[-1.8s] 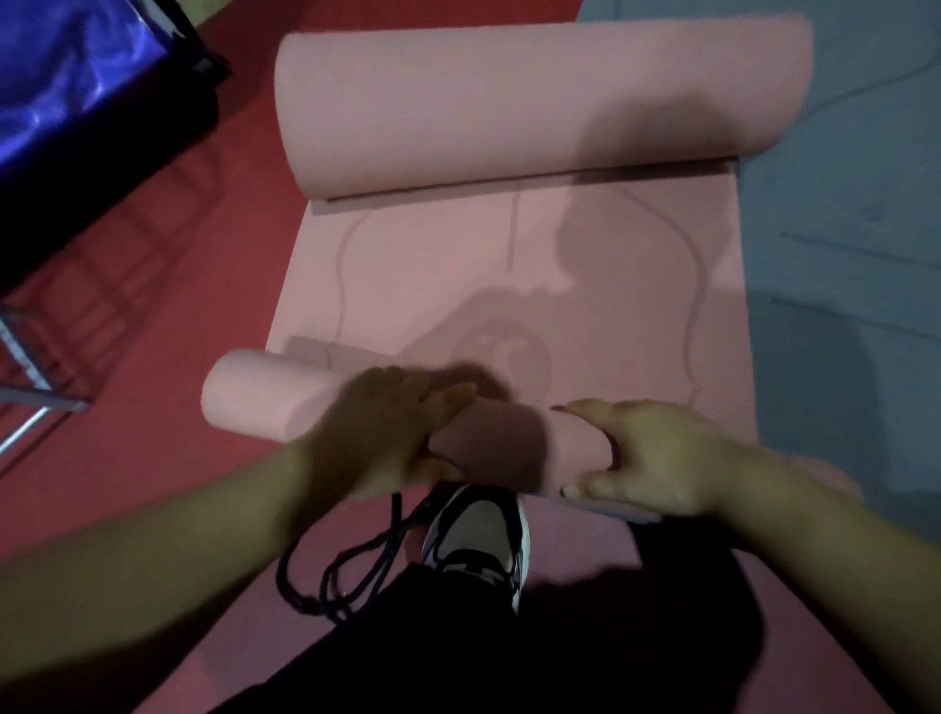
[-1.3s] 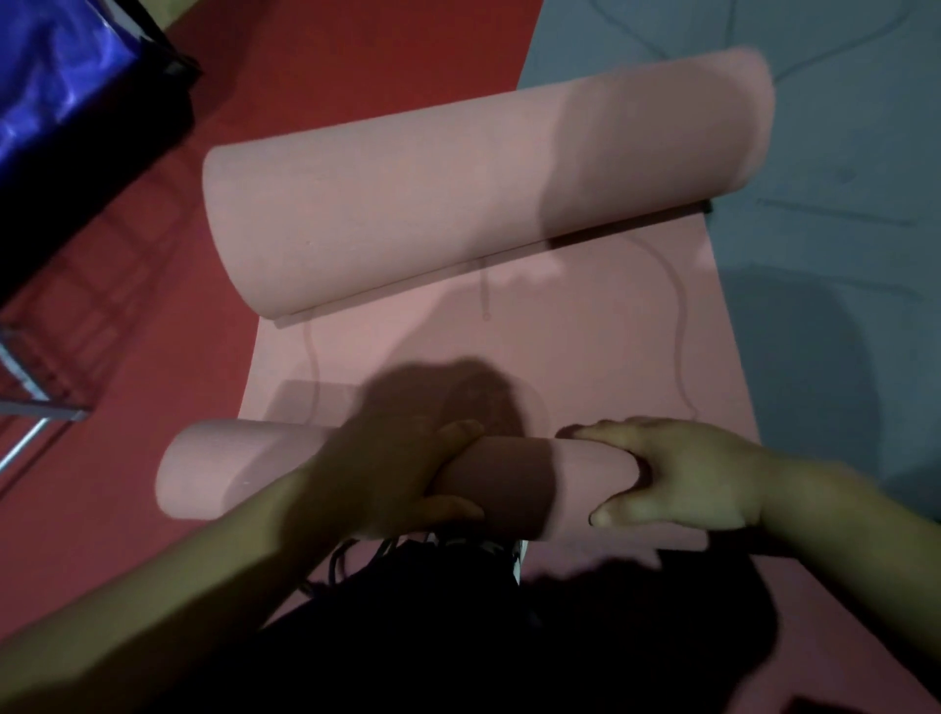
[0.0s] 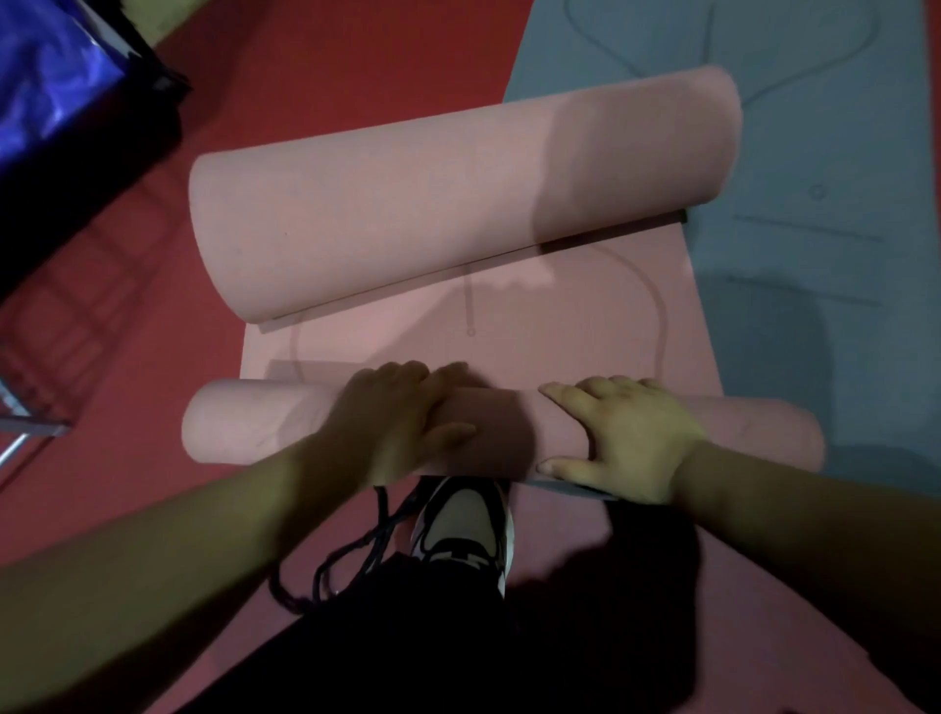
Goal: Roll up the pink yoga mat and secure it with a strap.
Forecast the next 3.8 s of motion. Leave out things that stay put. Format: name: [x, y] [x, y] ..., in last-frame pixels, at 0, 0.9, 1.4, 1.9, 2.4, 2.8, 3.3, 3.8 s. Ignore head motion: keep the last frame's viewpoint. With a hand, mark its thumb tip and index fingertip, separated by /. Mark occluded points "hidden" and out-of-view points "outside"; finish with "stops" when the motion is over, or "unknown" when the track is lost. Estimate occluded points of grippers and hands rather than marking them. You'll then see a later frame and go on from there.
pink yoga mat: [485, 339] [486, 320] [490, 315] [483, 362] [484, 425] [491, 420] [478, 379] [495, 383]
left hand: [473, 429]/[474, 375] [476, 441]/[462, 350] [464, 425]/[469, 345] [472, 477]/[491, 389] [476, 533]/[493, 442] [493, 453]/[470, 380] [469, 399]/[443, 338] [460, 411]/[432, 349]
right hand: [547, 465]/[547, 386] [552, 439]/[548, 348] [555, 437]/[549, 344] [571, 494]/[540, 389] [586, 560]/[554, 429] [578, 564]/[557, 437] [575, 510]/[543, 422] [545, 458]/[535, 397]

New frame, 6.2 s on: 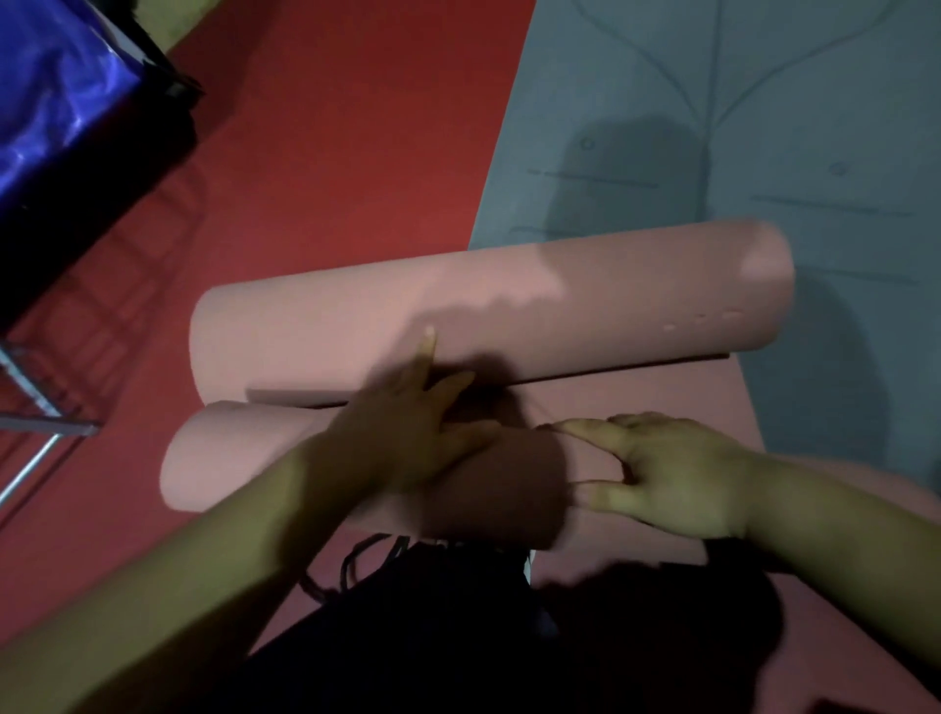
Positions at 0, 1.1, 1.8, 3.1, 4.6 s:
pink yoga mat: [515, 427] [508, 375] [514, 356] [508, 324] [520, 399]
left hand: [502, 428]/[476, 367] [470, 347]/[442, 299] [468, 353]/[441, 299] [468, 400]/[465, 296] [498, 438]/[487, 366]
right hand: [573, 500]/[548, 415] [539, 385]/[554, 361] [538, 420]/[558, 352] [552, 403]/[547, 309] [581, 471]/[565, 349]

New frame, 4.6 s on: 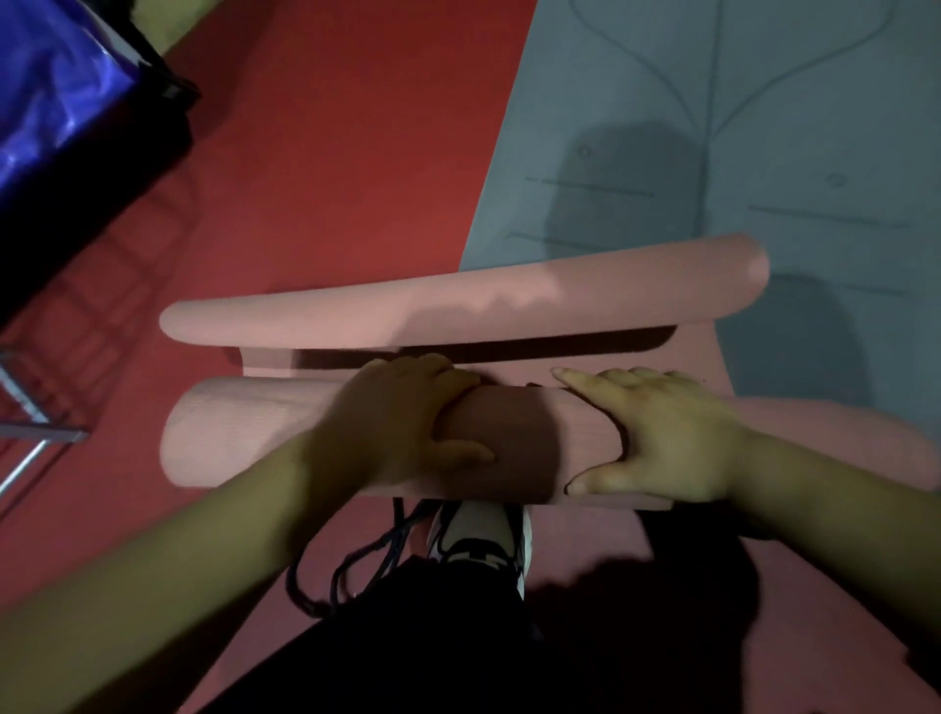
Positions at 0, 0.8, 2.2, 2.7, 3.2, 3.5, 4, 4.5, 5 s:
pink yoga mat: [515, 412] [513, 386] [515, 337] [521, 367] [524, 397] [522, 393] [525, 353] [516, 377] [515, 392]
left hand: [491, 452]/[482, 377] [487, 451]/[469, 369] [464, 410]/[458, 305] [461, 425]/[462, 326] [460, 435]/[473, 346] [475, 447]/[461, 355] [477, 424]/[468, 321] [466, 414]/[468, 305] [468, 390]/[425, 309]
right hand: [575, 487]/[560, 361] [566, 440]/[573, 333] [569, 398]/[578, 304] [572, 427]/[561, 318] [575, 432]/[568, 329] [573, 408]/[585, 319] [569, 403]/[581, 291] [588, 432]/[563, 310] [591, 423]/[563, 308]

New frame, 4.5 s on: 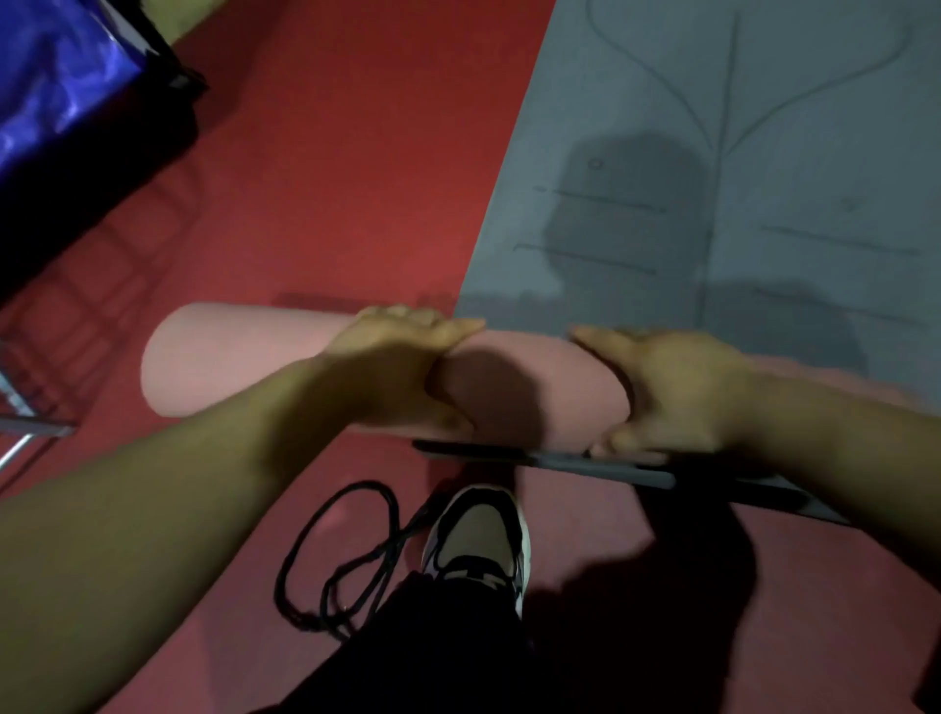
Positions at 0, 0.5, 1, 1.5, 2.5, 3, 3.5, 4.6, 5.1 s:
pink yoga mat: [522, 390] [521, 406] [492, 358] [464, 352] hidden hidden hidden hidden hidden
left hand: [470, 427]/[475, 314] [473, 402]/[431, 316] [433, 416]/[391, 318] [390, 380]/[285, 332] unknown
right hand: [596, 451]/[573, 324] [600, 442]/[572, 320] [512, 404]/[497, 294] [467, 404]/[478, 274] unknown

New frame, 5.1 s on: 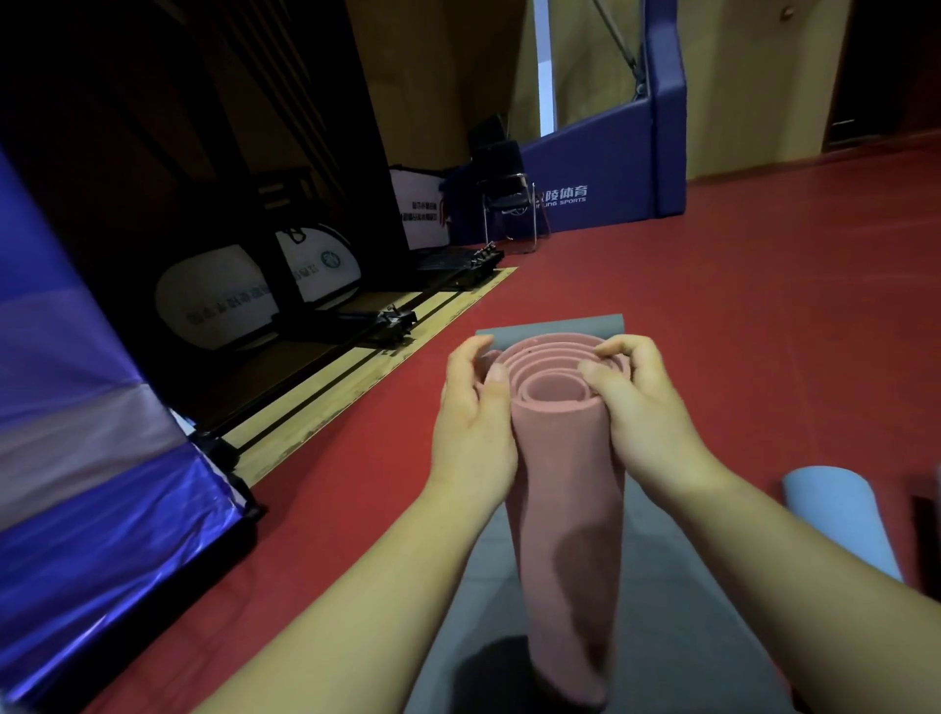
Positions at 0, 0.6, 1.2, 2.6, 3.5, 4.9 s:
pink yoga mat: [566, 515] [561, 514] [532, 524] [363, 687] [650, 553] [645, 545]
black elastic loop strap: hidden hidden hidden outside [551, 435] [617, 364]
left hand: [494, 365]/[500, 337] [508, 376]/[524, 353] [475, 371]/[494, 361] outside [538, 380]/[557, 387] [581, 372]/[593, 387]
right hand: [587, 363]/[590, 352] [574, 374]/[567, 353] [499, 449]/[510, 336] [247, 690]/[236, 625] [663, 388]/[655, 341] [680, 351]/[669, 356]

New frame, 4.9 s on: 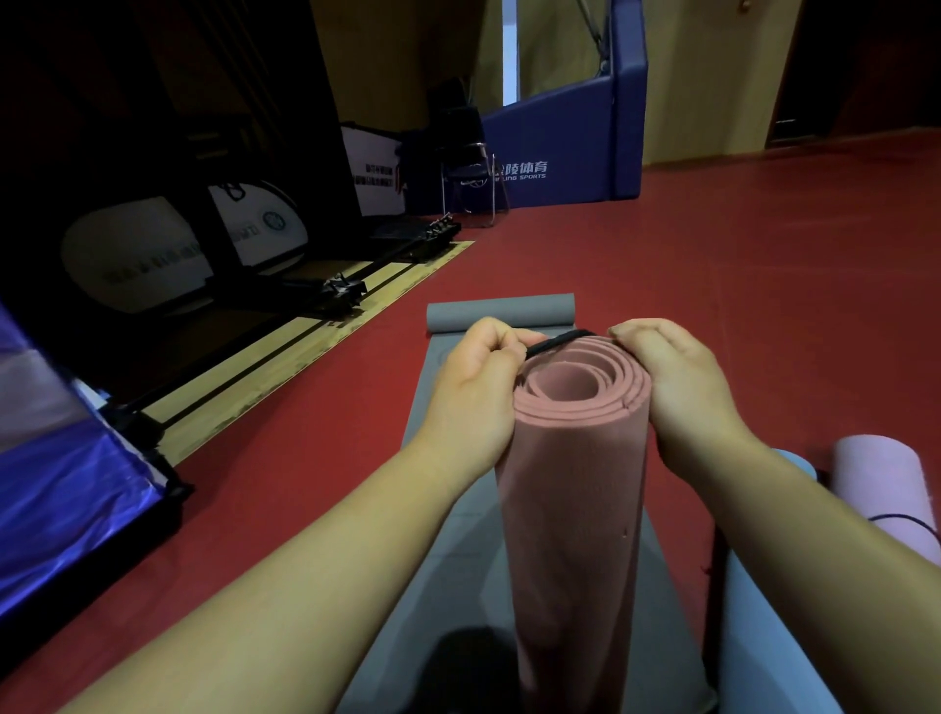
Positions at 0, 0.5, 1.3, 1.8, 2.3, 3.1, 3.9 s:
pink yoga mat: [573, 530] [568, 524] [558, 514] [552, 512] [556, 513] [548, 516] [553, 510]
black elastic loop strap: [556, 342] [574, 353] [543, 352] [557, 361] [557, 379] [544, 487] [554, 472]
left hand: [517, 349]/[527, 366] [539, 325]/[503, 381] [550, 412]/[468, 380] [542, 396]/[472, 387] [537, 440]/[483, 380] [535, 541]/[473, 407] [549, 569]/[489, 429]
right hand: [620, 331]/[609, 335] [620, 305]/[620, 335] [586, 392]/[596, 322] [574, 378]/[604, 327] [584, 387]/[625, 312] [560, 505]/[629, 421] [570, 501]/[578, 450]

